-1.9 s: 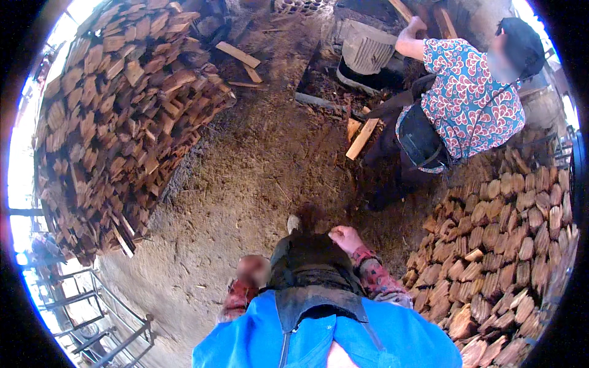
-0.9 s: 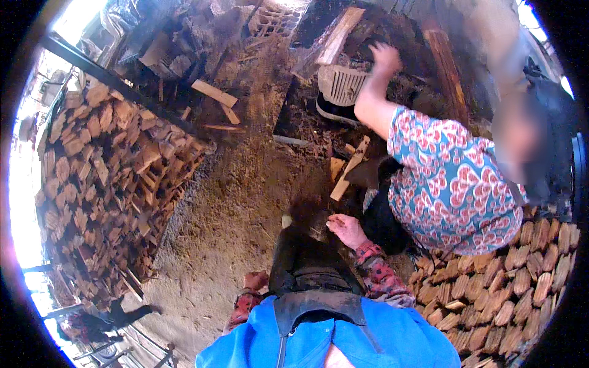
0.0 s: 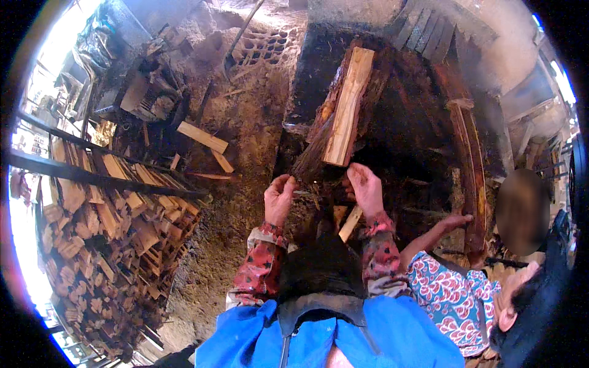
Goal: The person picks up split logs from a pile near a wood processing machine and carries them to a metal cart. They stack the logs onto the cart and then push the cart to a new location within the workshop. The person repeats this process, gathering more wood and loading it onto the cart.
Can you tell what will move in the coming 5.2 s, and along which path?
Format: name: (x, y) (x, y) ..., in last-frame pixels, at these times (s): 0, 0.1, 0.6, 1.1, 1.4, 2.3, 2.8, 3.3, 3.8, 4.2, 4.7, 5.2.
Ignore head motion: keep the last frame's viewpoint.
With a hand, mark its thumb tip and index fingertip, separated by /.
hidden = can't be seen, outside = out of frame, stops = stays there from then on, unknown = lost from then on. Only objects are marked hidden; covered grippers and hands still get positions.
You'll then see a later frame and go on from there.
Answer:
pale split wood slab: (350, 106) (349, 107) (363, 108) (356, 96) (354, 85) (361, 56) (361, 56) (355, 58) (350, 80) (356, 77) (362, 60) (359, 75)
narrow reddish bark slab: (326, 109) (326, 109) (326, 109) (326, 109) (326, 109) (320, 72) (347, 81) (349, 93) (341, 109) (338, 108) (340, 101) (342, 106)
brown bark-backed slab: hidden hidden hidden hidden (406, 85) (410, 100) (368, 94) (369, 95) (364, 110) (361, 111) (369, 105) (368, 112)
left hand: (292, 182)/(292, 181) (295, 177)/(292, 176) (310, 178)/(305, 173) (309, 142)/(303, 140) (326, 132)/(315, 129) (310, 107)/(305, 99) (337, 118)/(330, 109) (349, 122)/(335, 116) (344, 147)/(337, 147) (348, 141)/(346, 144) (355, 143)/(353, 140) (348, 150)/(350, 141)
right hand: (349, 174)/(351, 169) (346, 159)/(349, 155) (371, 162)/(366, 160) (351, 152)/(352, 154) (356, 149)/(360, 148) (416, 121)/(416, 118) (364, 128)/(367, 125) (367, 136)/(376, 126) (360, 161)/(375, 150) (354, 161)/(370, 149) (355, 158)/(365, 150) (351, 165)/(358, 155)

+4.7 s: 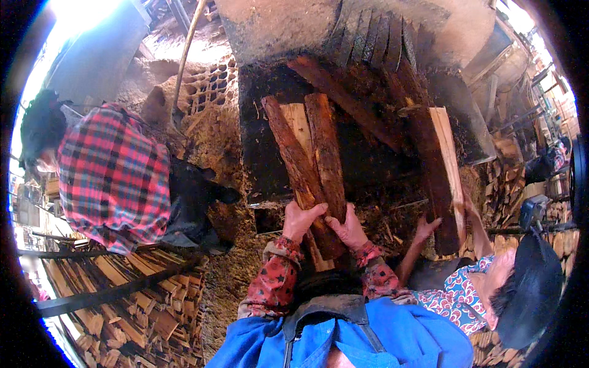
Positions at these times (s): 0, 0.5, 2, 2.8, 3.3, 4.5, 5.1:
narrow reddish bark slab: (296, 166) (300, 162) (302, 166) (300, 176) (303, 176) (316, 206) (316, 206)
brown bark-backed slab: (327, 166) (328, 165) (331, 167) (334, 166) hidden (347, 144) (347, 144)
curved pale wood slab: (350, 103) (350, 103) (346, 87) (323, 158) (324, 160) (323, 196) (323, 196)
pale plank with a knot: hidden hidden hidden hidden (376, 157) (329, 169) (329, 169)
large dark sawn log: hidden hidden (412, 137) (412, 137) (412, 137) (420, 183) (400, 190)
left hand: (324, 204)/(321, 198) (319, 208)/(318, 196) (319, 211)/(314, 196) (317, 200)/(317, 198) (314, 202)/(312, 195) (304, 253)/(303, 249) (383, 225)/(377, 208)
right hand: (328, 217)/(335, 200) (326, 216)/(330, 201) (371, 108)/(372, 107) (336, 205)/(343, 200) (367, 178)/(380, 158) (453, 184)/(447, 193) (415, 206)/(402, 206)

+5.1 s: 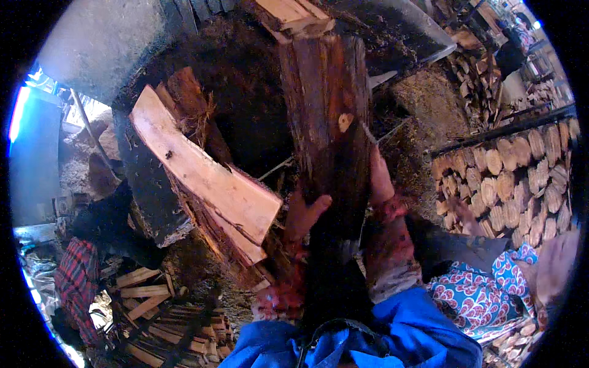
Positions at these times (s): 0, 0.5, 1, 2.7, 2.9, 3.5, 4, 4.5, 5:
large dark sawn log: (329, 138) (334, 185) (412, 289) (482, 347) (487, 354) (488, 350) (477, 357) (474, 363) (473, 365)
thin bark-edged offcut: hidden hidden (499, 262) outside (470, 364) (469, 362) outside outside outside
left hand: (330, 195)/(316, 174) (320, 262)/(329, 218) (327, 314)/(346, 265) (454, 352)/(458, 343) (463, 354)/(467, 345) (471, 353)/(473, 344) (466, 358)/(466, 351) (462, 365)/(464, 357) (462, 366)/(464, 358)
right hand: (373, 147)/(356, 153) (406, 218)/(393, 206) (423, 351)/(440, 304) outside (459, 366)/outside (463, 358)/(464, 363) outside outside outside

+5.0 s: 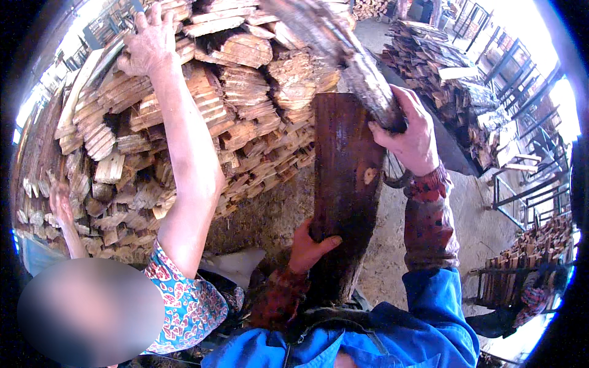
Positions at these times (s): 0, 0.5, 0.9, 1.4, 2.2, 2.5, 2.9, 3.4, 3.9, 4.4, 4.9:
large dark sawn log: (345, 189) (352, 170) (359, 151) (318, 71) outside outside outside stops
thin bark-edged offcut: (354, 60) (361, 56) (379, 61) (436, 94) (398, 143) (391, 144) (384, 147) (411, 138) (428, 133) (418, 123) (433, 92)
left hand: (338, 238)/(328, 220) (345, 212)/(334, 198) (358, 184)/(345, 176) (325, 133)/(315, 127) outside outside outside outside (391, 191)/(388, 176) (385, 177)/(385, 171) (404, 122)/(402, 109)
right hand: (374, 126)/(390, 88) (377, 110)/(391, 82) (381, 89)/(392, 67) (424, 114)/(426, 101) (395, 170)/(397, 157) (388, 171)/(391, 157) (385, 173)/(389, 158) (399, 152)/(405, 146) (415, 139)/(420, 138) (409, 121)/(411, 123) (411, 144)/(410, 146)

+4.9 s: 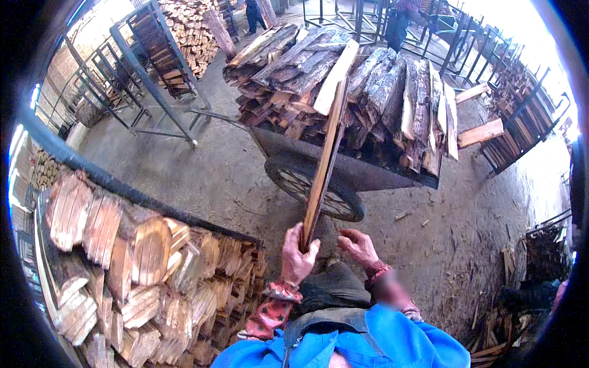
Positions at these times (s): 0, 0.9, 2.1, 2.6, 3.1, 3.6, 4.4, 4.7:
thin bark-edged offcut: (325, 166) (347, 74) (347, 74) (350, 76) (354, 75) stops
left hand: (315, 241)/(303, 225) (331, 111)/(318, 89) (329, 101)/(325, 86) (328, 97)/(321, 88) (353, 140)/(348, 135) (346, 210)/(346, 205) (340, 230)/(337, 225) (355, 245)/(353, 240)
right hand: (340, 240)/(340, 233) (366, 247)/(366, 250) (340, 263)/(342, 266) (338, 271)/(338, 275) (346, 276)/(345, 281) (341, 277)/(338, 281) (342, 285)/(339, 290) (350, 295)/(345, 299)

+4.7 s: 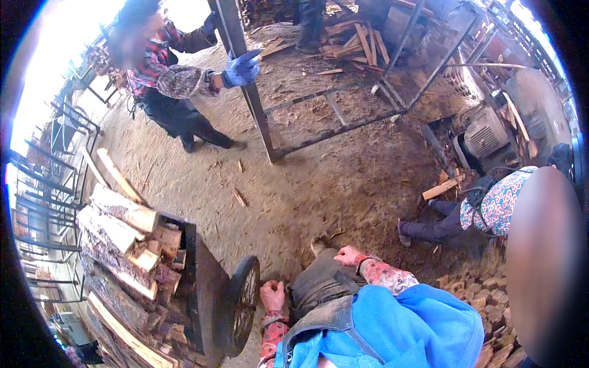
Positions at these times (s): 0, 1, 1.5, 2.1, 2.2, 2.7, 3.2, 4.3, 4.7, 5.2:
left hand: (281, 283)/(276, 285) (282, 239)/(277, 240) (295, 223)/(290, 225) (336, 192)/(330, 193) (334, 187)/(329, 188) (347, 161)/(341, 161) (385, 140)/(378, 140) (398, 118)/(392, 118) (421, 116)/(417, 117) (450, 116)/(445, 117)
right hand: (334, 259)/(338, 259) (340, 247)/(343, 249) (352, 234)/(353, 237) (383, 219)/(384, 224) (386, 215)/(386, 221) (394, 198)/(393, 203) (412, 194)/(409, 198) (435, 160)/(434, 166) (448, 150)/(446, 155) (465, 141)/(463, 146)

